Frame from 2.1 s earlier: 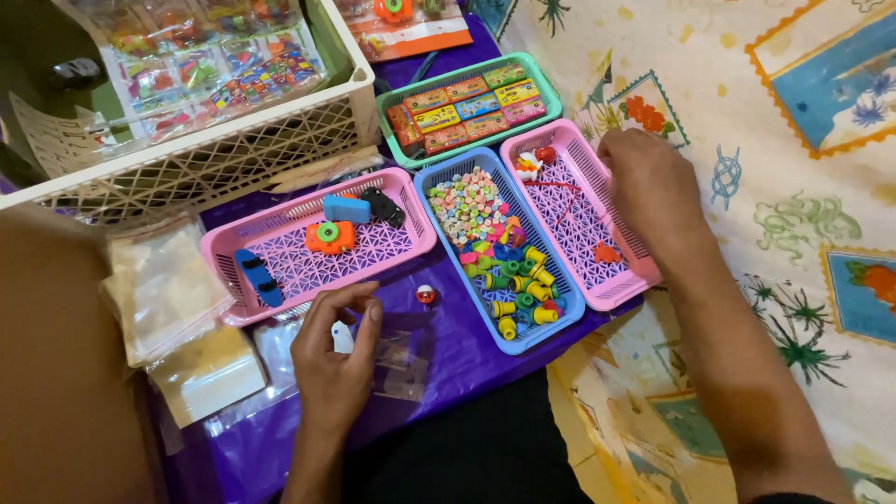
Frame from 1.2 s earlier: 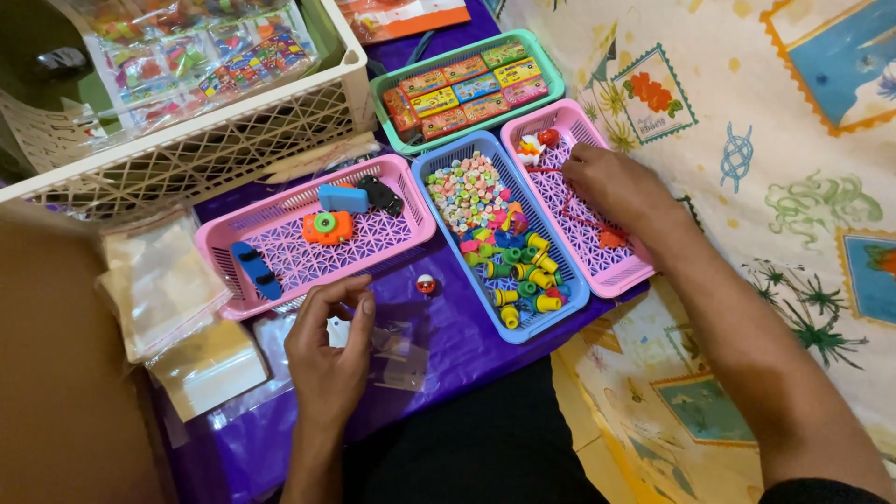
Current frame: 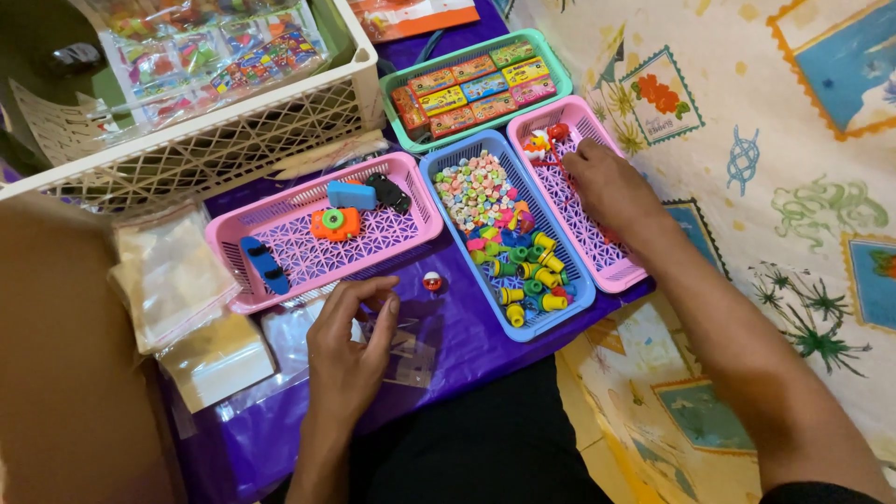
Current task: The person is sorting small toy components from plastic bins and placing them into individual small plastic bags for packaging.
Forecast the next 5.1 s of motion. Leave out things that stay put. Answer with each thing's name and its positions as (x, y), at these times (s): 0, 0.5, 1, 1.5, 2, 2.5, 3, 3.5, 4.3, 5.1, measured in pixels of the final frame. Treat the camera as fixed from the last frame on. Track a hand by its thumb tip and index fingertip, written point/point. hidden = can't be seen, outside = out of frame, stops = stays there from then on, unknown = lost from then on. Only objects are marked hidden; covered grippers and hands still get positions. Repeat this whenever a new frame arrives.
orange and white toy fish: (538, 140) (538, 140) (538, 140) (538, 140) (535, 150) (467, 282) (408, 322) (388, 356) (399, 362) (397, 364)
thin red toy fishing rod: hidden (567, 194) (410, 273) (420, 305) stops
left hand: (394, 300)/(395, 281) (394, 301)/(394, 279) (370, 299)/(369, 275) (372, 304)/(371, 282) (368, 303)/(366, 281) (322, 325)/(316, 304) (340, 353)/(330, 323) (382, 366)/(378, 339) (391, 368)/(384, 352) (383, 371)/(387, 352)
right hand: (585, 180)/(574, 173) (577, 163)/(574, 161) (450, 265)/(442, 260) (559, 138)/(519, 127) (529, 158)/(527, 140) (476, 287)/(454, 255) (407, 338)/(404, 304) (395, 372)/(404, 342) (399, 376)/(408, 354) (407, 378)/(403, 359)

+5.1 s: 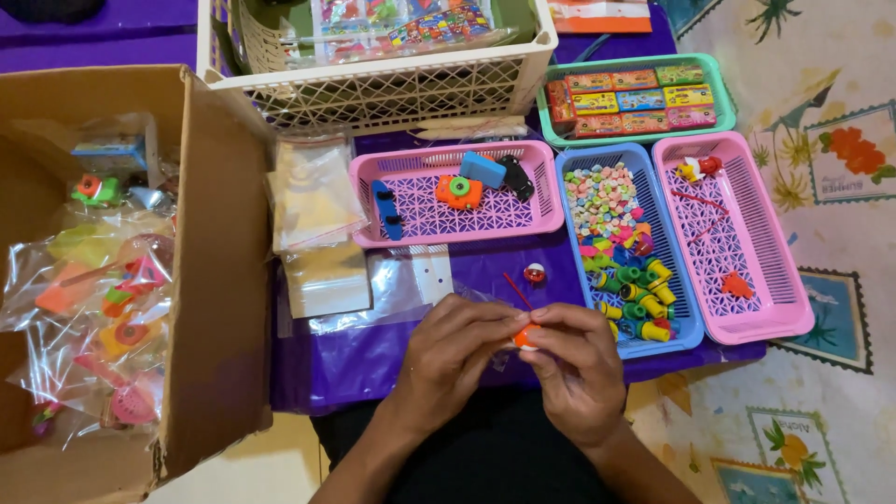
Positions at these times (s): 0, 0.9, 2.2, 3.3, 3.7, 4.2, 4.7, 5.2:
orange and white toy fish: (525, 336) (518, 334) (504, 337) (509, 338) (507, 333) (503, 333) (506, 337) (504, 342)
left hand: (510, 337)/(522, 321) (514, 351)/(510, 323) (497, 339)/(493, 328) (496, 345)/(490, 307) (497, 344)/(489, 304) (493, 346)/(488, 310) (493, 349)/(470, 279) (490, 346)/(493, 311)
right hand: (529, 352)/(532, 333) (530, 344)/(539, 331) (513, 350)/(520, 326) (508, 355)/(513, 321) (507, 353)/(524, 331) (505, 355)/(519, 329) (505, 354)/(521, 316) (496, 362)/(500, 327)

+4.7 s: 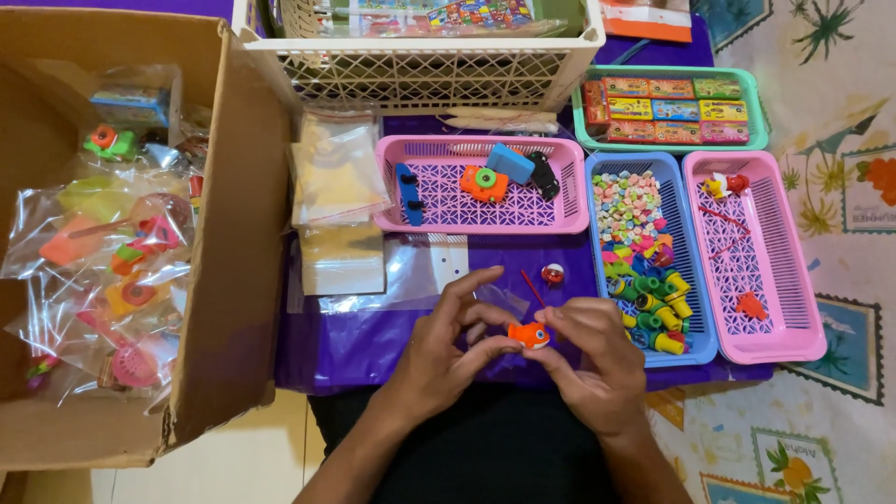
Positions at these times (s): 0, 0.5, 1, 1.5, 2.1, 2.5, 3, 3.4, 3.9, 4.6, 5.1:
left hand: (515, 346)/(499, 273) (514, 342)/(519, 307) (516, 345)/(516, 320) (517, 343)/(512, 314) (529, 363)/(514, 332) (520, 350)/(520, 321) (521, 358)/(518, 331) (523, 344)/(524, 323) (523, 354)/(539, 314) (523, 360)/(527, 317) (506, 332)/(509, 304)
right hand: (525, 351)/(548, 315) (518, 359)/(525, 324) (531, 355)/(534, 318) (531, 347)/(529, 319) (546, 340)/(520, 347) (544, 340)/(521, 358) (523, 366)/(533, 334) (528, 352)/(551, 315) (517, 356)/(547, 330) (524, 353)/(543, 326) (533, 344)/(548, 314)

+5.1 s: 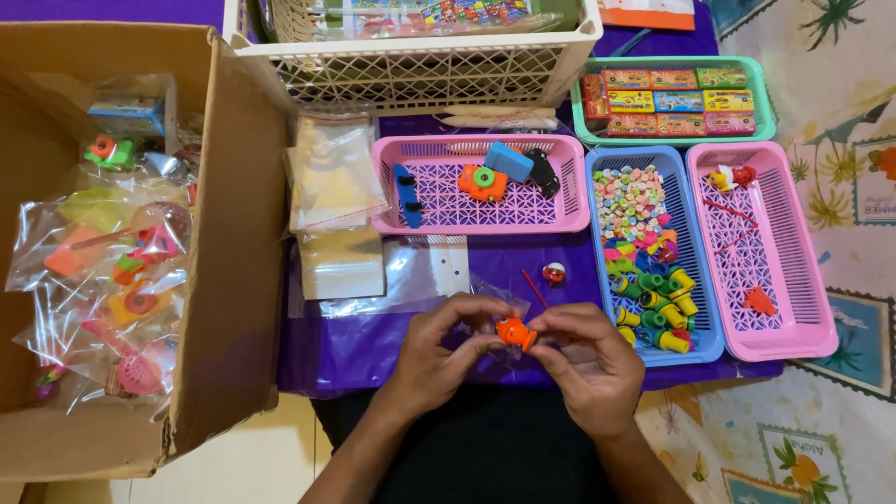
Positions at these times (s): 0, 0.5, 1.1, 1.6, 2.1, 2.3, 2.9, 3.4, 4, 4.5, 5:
orange and white toy fish: (515, 333) (483, 278) (497, 270) (507, 264) stops
red and white toy fish: (553, 273) (553, 273) (558, 270) (562, 303) (544, 311) (546, 318) (544, 322) (540, 317) (540, 324) (543, 323) (555, 327)
left hand: (504, 337)/(507, 308) (477, 287)/(488, 265) (512, 269)/(519, 256) (553, 318)/(567, 282) (537, 327)/(531, 299) (542, 332)/(536, 304) (539, 334)/(534, 308) (534, 329)/(533, 300) (530, 321)/(542, 298) (534, 324)/(541, 297) (538, 331)/(539, 312)
right hand: (532, 348)/(547, 317) (578, 279)/(569, 262) (555, 284)/(552, 263) (580, 304)/(566, 284) (550, 338)/(567, 291) (551, 340)/(555, 300) (549, 339)/(566, 313) (544, 336)/(559, 308) (533, 345)/(557, 323) (551, 340)/(555, 320) (543, 345)/(566, 317)

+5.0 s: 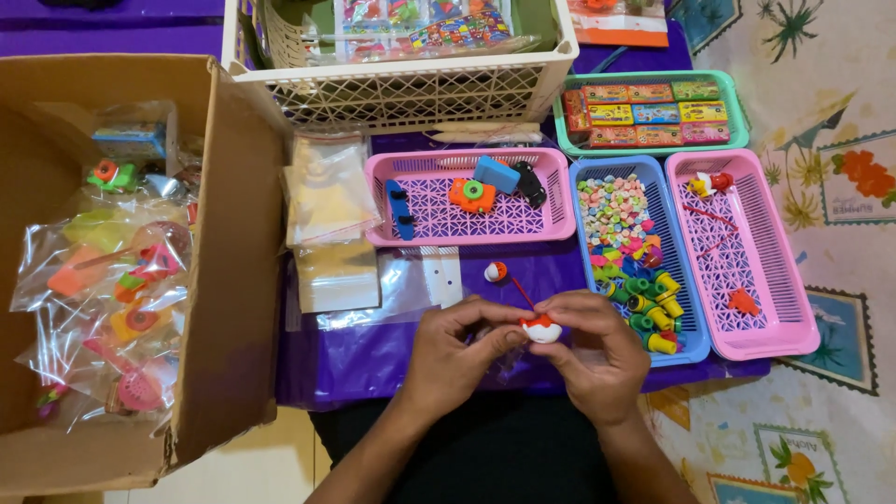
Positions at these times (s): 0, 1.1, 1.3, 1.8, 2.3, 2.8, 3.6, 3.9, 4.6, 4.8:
red and white toy fish: (542, 329) (530, 324) (531, 335) (530, 334) (529, 329) (538, 277) stops
small clear plastic bag: (504, 363) (504, 363) (504, 363) (504, 363) (504, 363) (504, 363) (492, 346) (494, 342) (471, 339) (470, 337)
left hand: (526, 333)/(526, 315) (534, 348)/(527, 309) (530, 339)/(530, 308) (527, 340)/(529, 318) (525, 335)/(516, 315) (483, 299)/(490, 279) (481, 394)/(525, 305) (478, 385)/(510, 303) (475, 375)/(487, 293) (475, 375)/(485, 291)
right hand: (530, 346)/(551, 318) (548, 330)/(536, 312) (542, 325)/(515, 316) (530, 350)/(538, 322) (539, 345)/(534, 316) (537, 282)/(532, 271) (545, 335)/(547, 317) (547, 332)/(544, 336) (561, 330)/(560, 318) (550, 333)/(549, 319)

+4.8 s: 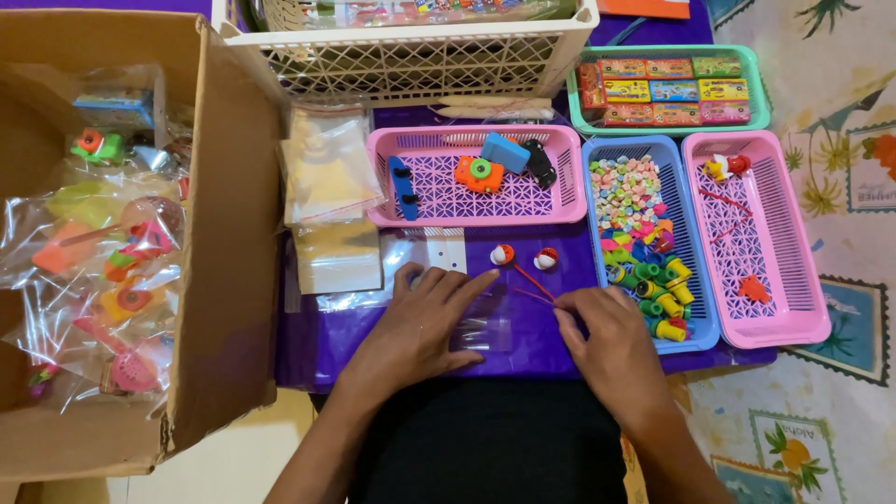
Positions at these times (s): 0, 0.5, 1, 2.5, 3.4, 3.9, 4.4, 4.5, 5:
thin red toy fishing rod: (536, 284) (528, 288) (505, 283) stops
clear bag with white header: (416, 256) (416, 256) (416, 256) (517, 201) (471, 244) (447, 265) (463, 264) (464, 262) (400, 289)
small clear plastic bag: (482, 326) (471, 326) (433, 318) (405, 281) hidden hidden hidden hidden hidden
left hand: (480, 360)/(492, 275) (467, 356)/(486, 280) (428, 351)/(436, 267) (438, 344)/(402, 233) (466, 271)/(451, 267) (452, 276)/(448, 265) (475, 278)/(465, 266) (473, 279)/(466, 252) (425, 301)/(383, 202)
right hand: (558, 319)/(558, 305) (549, 316)/(547, 301) (491, 303)/(489, 294) (586, 227)/(591, 224) (520, 360)/(505, 305) (507, 301)/(511, 296) (521, 289)/(519, 282) (520, 290)/(521, 278) (457, 309)/(483, 293)

